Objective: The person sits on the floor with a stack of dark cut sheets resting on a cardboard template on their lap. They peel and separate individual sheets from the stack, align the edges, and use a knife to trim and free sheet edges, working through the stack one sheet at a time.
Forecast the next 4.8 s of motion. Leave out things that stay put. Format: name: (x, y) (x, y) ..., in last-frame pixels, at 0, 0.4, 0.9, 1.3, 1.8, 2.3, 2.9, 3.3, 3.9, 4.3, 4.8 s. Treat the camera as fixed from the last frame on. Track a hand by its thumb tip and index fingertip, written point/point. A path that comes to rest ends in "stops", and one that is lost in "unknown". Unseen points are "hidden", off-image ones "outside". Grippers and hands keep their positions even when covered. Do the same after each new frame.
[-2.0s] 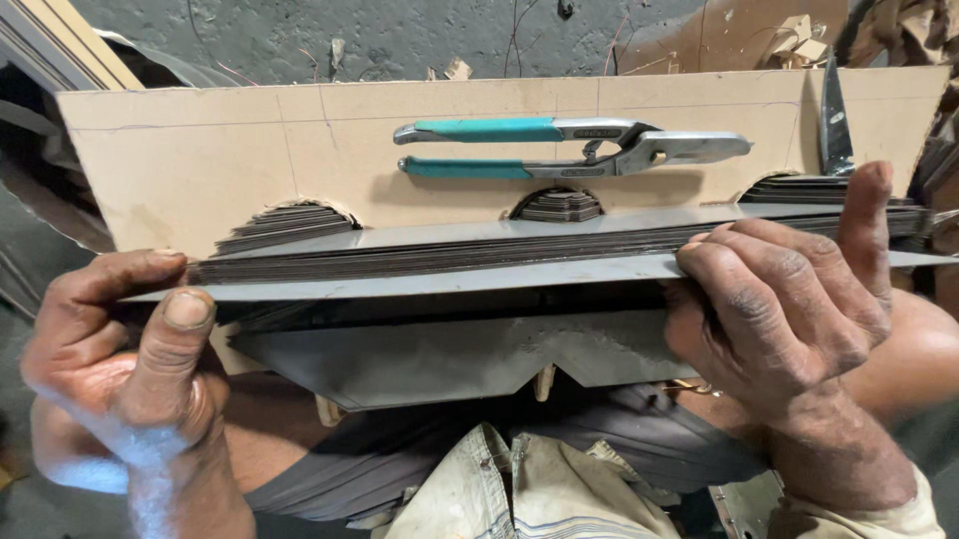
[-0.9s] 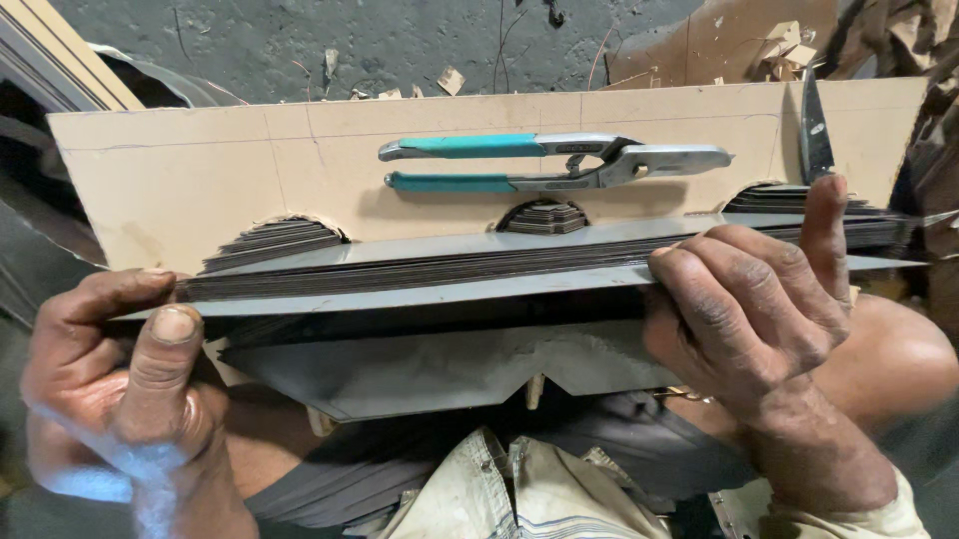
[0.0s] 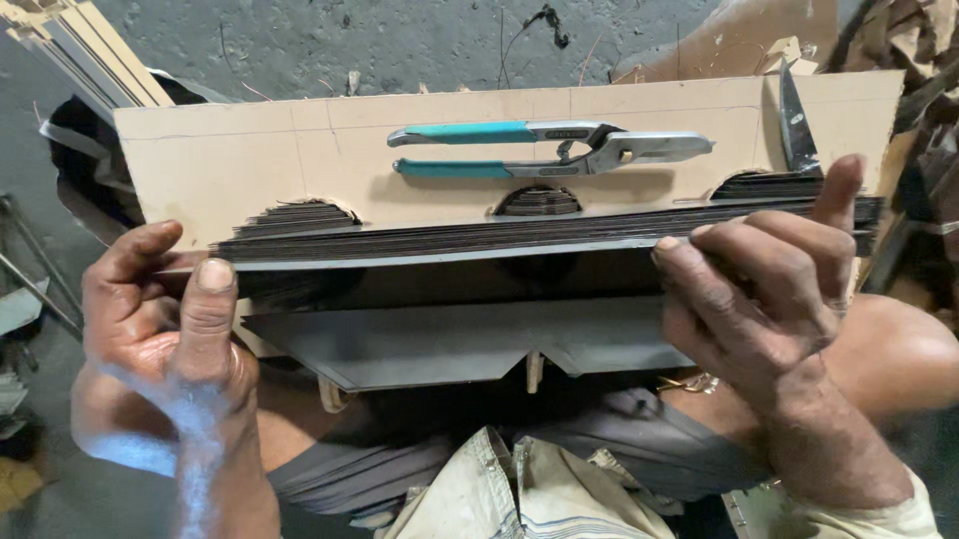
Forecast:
grey notched metal sheet: (532, 326) (532, 326) (532, 326) (532, 326) (532, 326) (541, 324) (551, 335) (567, 340) (562, 253) (558, 250) (558, 246)
left hand: (217, 270)/(164, 237) (273, 261)/(195, 224) (321, 269)/(301, 261) (337, 272)/(327, 257) (519, 397)/(522, 325) (511, 380)/(511, 301) (489, 375)/(502, 352) (647, 335)/(701, 298) (781, 250)/(871, 185) (786, 235)/(870, 163) (780, 228)/(868, 156)
right hand: (677, 262)/(664, 242) (695, 276)/(678, 249) (721, 256)/(704, 237) (739, 247)/(720, 234) (585, 378)/(591, 339) (571, 367)/(564, 310) (810, 339)/(833, 327) (837, 325)/(856, 320) (803, 266)/(843, 245) (820, 261)/(861, 235) (820, 264)/(860, 237)

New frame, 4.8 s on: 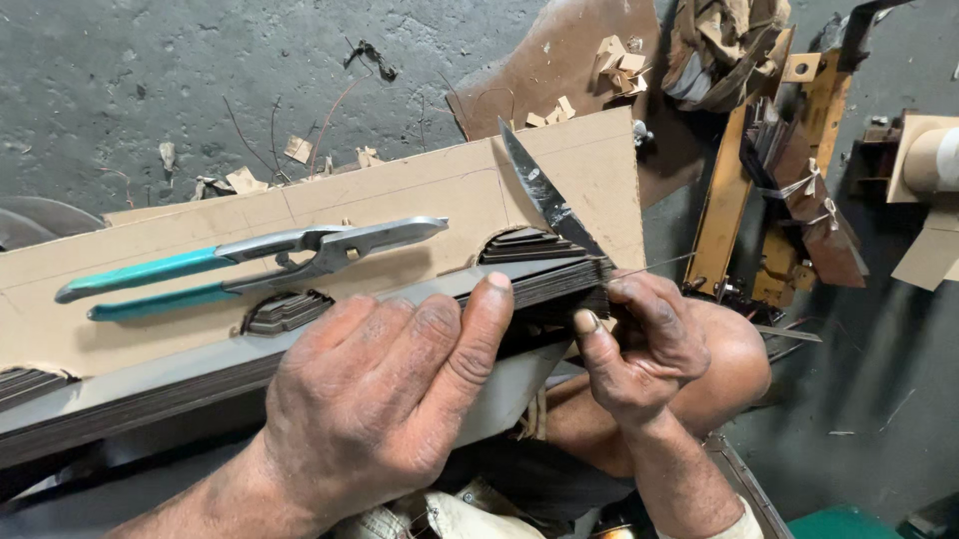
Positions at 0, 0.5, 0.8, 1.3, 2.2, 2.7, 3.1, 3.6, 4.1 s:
grey notched metal sheet: (255, 392) (255, 389) (297, 385) (329, 383) (346, 359) (322, 366) (316, 363) (301, 367) (281, 369)
left hand: (458, 344)/(499, 271) (454, 351)/(490, 268) (520, 354)/(551, 290) (547, 351)/(581, 297) (180, 435)/(182, 434) (130, 435)/(128, 416) (143, 422)/(147, 419) (158, 415)/(164, 401) (136, 445)/(139, 433)
right hand: (587, 316)/(614, 285) (591, 320)/(612, 282) (594, 321)/(609, 279) (586, 322)/(605, 287) (595, 311)/(596, 298) (583, 309)/(582, 303) (590, 303)/(590, 302) (584, 304)/(583, 306) (538, 317)/(526, 308)

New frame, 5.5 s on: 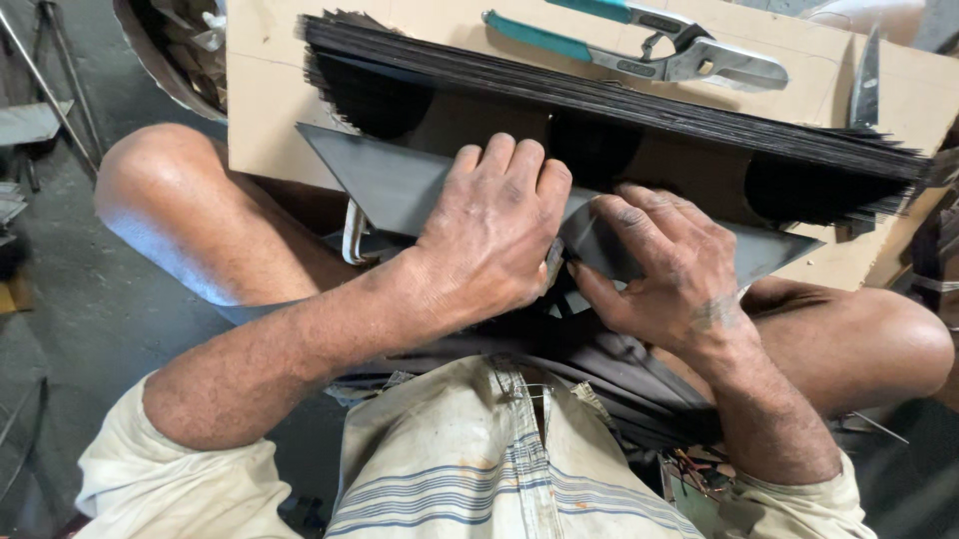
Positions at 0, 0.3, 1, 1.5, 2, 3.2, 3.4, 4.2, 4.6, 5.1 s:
grey notched metal sheet: (566, 214) (571, 213) (556, 216) (557, 212) (564, 204) (546, 102) (552, 93) (552, 96) (559, 106) (556, 118)
left hand: (530, 243)/(539, 194) (536, 247)/(550, 181) (508, 241)/(534, 187) (518, 243)/(541, 179) (516, 242)/(557, 176) (335, 109)/outside (335, 107)/outside (326, 91)/(268, 71) (320, 102)/(284, 100) (331, 117)/(287, 108)
right hand: (587, 269)/(601, 202) (585, 271)/(605, 202) (638, 226)/(631, 173) (587, 284)/(608, 190) (635, 247)/(668, 192) (485, 97)/(470, 35) (494, 97)/(477, 29) (484, 84)/(466, 25) (474, 92)/(443, 30) (448, 71)/(409, 13)

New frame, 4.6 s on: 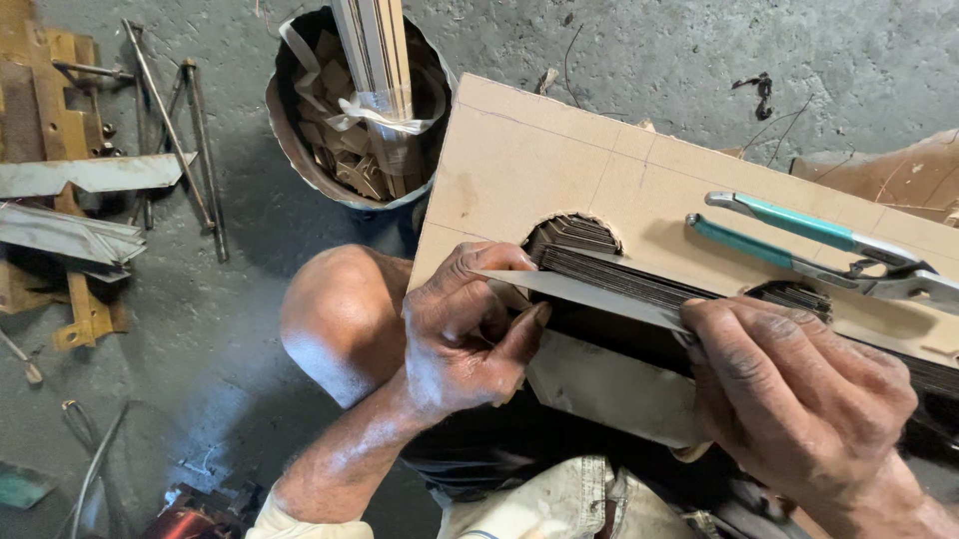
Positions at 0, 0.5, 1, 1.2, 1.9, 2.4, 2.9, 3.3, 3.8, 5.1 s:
grey notched metal sheet: (787, 353) (781, 369) (754, 368) (749, 357) (818, 365) (804, 363) (806, 360) (804, 360) (800, 357) (785, 334)
left hand: (539, 317)/(512, 320) (536, 318)/(501, 312) (498, 285)/(507, 249) (489, 274)/(504, 255) (515, 278)/(495, 246) (519, 281)/(493, 253) (533, 276)/(497, 252) (535, 280)/(496, 251) (531, 274)/(495, 249) (621, 305)/(633, 283)
right hand: (709, 341)/(703, 298) (699, 335)/(686, 298) (856, 429)/(881, 394) (888, 430)/(903, 411) (949, 409)/outside (911, 416)/(939, 383) (916, 412)/(930, 383) (889, 401)/(922, 380) (885, 396)/(913, 371) outside

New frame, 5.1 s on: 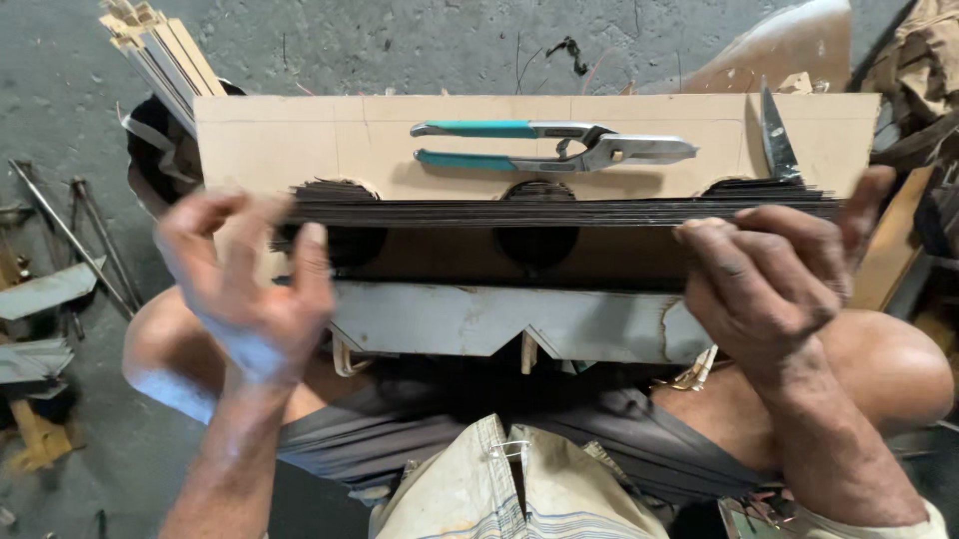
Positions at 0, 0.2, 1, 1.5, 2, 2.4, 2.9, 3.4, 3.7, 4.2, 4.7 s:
grey notched metal sheet: (527, 308) (527, 308) (526, 305) (519, 306) (516, 306) (524, 316) (533, 307) (553, 286) (546, 245) (542, 234) (540, 236)
left hand: (325, 229)/(293, 201) (367, 236)/(375, 225) (498, 364)/(492, 273) (491, 360)/(494, 288) (495, 360)/(493, 282) (493, 372)/(498, 293) (469, 325)/(481, 308) (666, 305)/(740, 260) (710, 243)/(788, 191) (730, 236)/(817, 173) (728, 226)/(820, 168)
right hand: (704, 245)/(686, 227) (712, 241)/(697, 229) (559, 351)/(557, 307) (552, 356)/(532, 281) (548, 354)/(531, 274) (569, 368)/(561, 304) (761, 349)/(768, 318) (816, 299)/(858, 285) (798, 266)/(842, 241) stops

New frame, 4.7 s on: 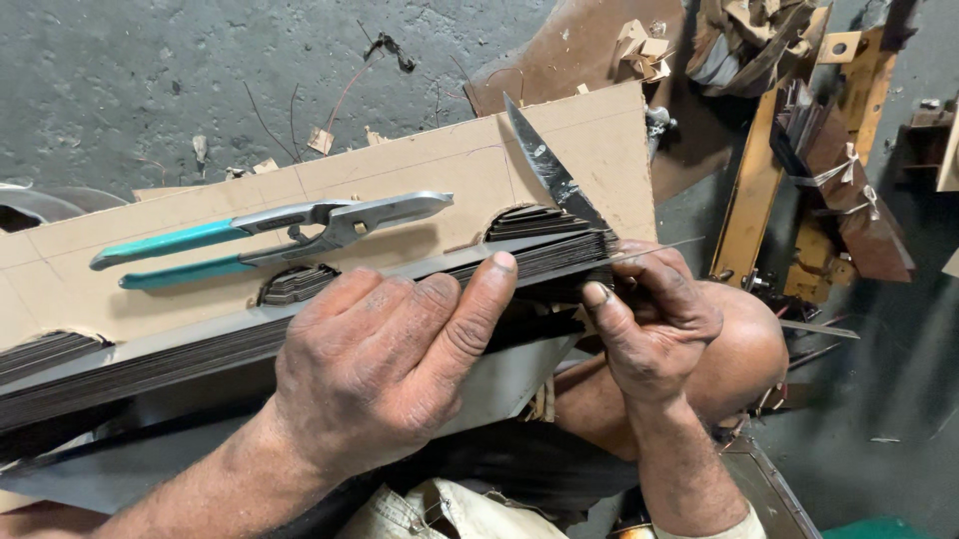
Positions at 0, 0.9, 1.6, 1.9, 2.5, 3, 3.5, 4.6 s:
grey notched metal sheet: (267, 367) (313, 352) (345, 344) (349, 352) (368, 326) (343, 333) (329, 335) (284, 348)
left hand: (447, 323)/(504, 252) (514, 329)/(566, 261) (528, 322)/(579, 261) (495, 317)/(554, 269) (186, 402)/(189, 392) (154, 388)/(157, 364) (166, 390)/(151, 382) (153, 410)/(141, 407)
right hand: (594, 297)/(620, 264) (600, 298)/(612, 259) (597, 295)/(612, 262) (651, 297)/(674, 277) (626, 273)/(620, 259) (620, 285)/(610, 277) (610, 290)/(609, 284) (576, 294)/(558, 284)

